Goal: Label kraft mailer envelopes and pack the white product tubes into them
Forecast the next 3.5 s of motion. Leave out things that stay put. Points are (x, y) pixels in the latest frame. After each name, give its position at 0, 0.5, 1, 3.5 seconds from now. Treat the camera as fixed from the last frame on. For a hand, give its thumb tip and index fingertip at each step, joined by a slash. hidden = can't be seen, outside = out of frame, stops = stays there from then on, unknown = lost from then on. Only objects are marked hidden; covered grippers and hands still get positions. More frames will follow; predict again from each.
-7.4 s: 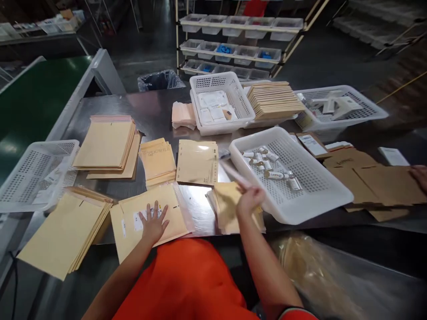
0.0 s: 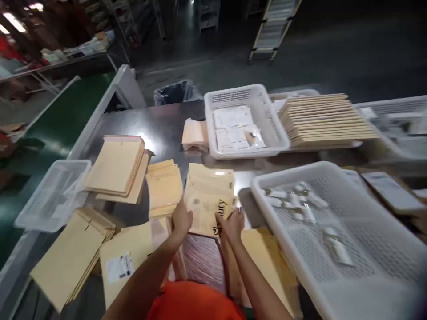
labeled kraft mailer: (133, 262) (133, 262) (132, 259) (142, 257)
Sbeauty printed pouch: (208, 210) (179, 269) (182, 264) hidden
left hand: (190, 211)/(187, 200) (149, 240)/(159, 245) (144, 266)/(155, 260) (148, 276)/(149, 250)
right hand: (217, 213)/(230, 206) (201, 255)/(211, 228) (201, 258)/(204, 236) (233, 227)/(230, 238)

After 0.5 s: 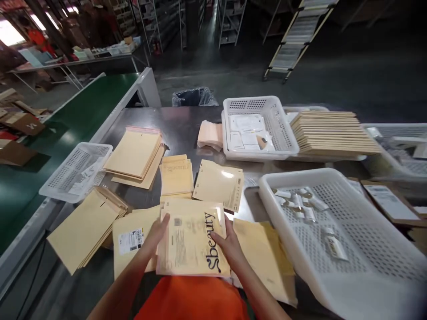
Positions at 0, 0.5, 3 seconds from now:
labeled kraft mailer: (139, 242) (140, 238) (148, 240)
left hand: (166, 213)/(173, 221) (156, 239)/(165, 237) (156, 251)/(159, 230)
right hand: (213, 230)/(221, 213) (212, 232)/(214, 219) (245, 207)/(241, 216)

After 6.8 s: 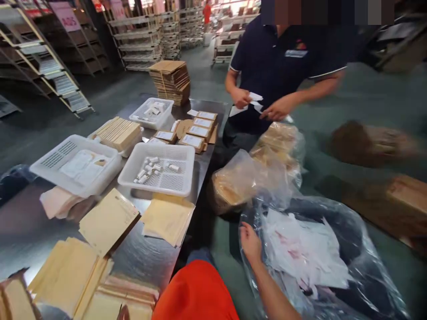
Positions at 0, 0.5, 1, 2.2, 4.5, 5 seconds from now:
white product tube: (173, 167) (169, 172) (162, 179) hidden hidden hidden
Sbeauty printed pouch: (168, 219) (168, 219) (168, 219) (172, 215) (133, 282) (140, 274)
right hand: (245, 228)/(243, 223) (171, 173)/(168, 170) (157, 181)/(156, 174) (181, 220)/(187, 225) (120, 271)/(114, 265) (130, 262)/(132, 257)

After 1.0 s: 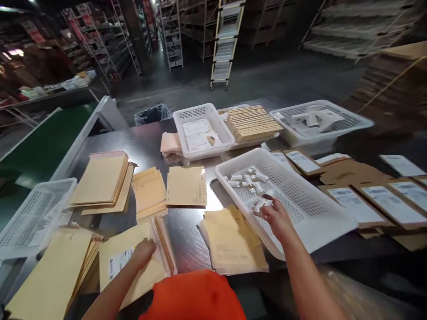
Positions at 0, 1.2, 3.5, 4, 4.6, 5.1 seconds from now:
labeled kraft mailer: (132, 262) (121, 267) (123, 272) (125, 264) (130, 273) (138, 259)
Sbeauty printed pouch: (232, 240) (231, 240) (173, 253) (177, 251) (182, 255) hidden
left hand: (151, 250)/(156, 252) (120, 256)/(125, 260) (147, 265)/(152, 266) (145, 303)/(151, 290) (156, 264)/(158, 265) (162, 244)/(165, 245)
right hand: (257, 204)/(260, 195) (241, 259)/(241, 268) (178, 237)/(176, 225) (185, 236)/(186, 233) (185, 237)/(184, 235) (157, 250)/(158, 243)

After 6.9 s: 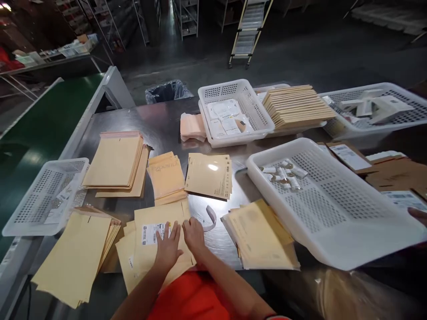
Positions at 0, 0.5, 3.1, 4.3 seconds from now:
Sbeauty printed pouch: (262, 236) (262, 236) (262, 236) (250, 237)
left hand: (179, 247)/(180, 224) (178, 244)/(178, 223) (177, 232)/(183, 230) unknown
right hand: (184, 224)/(184, 227) (192, 248)/(191, 252) unknown

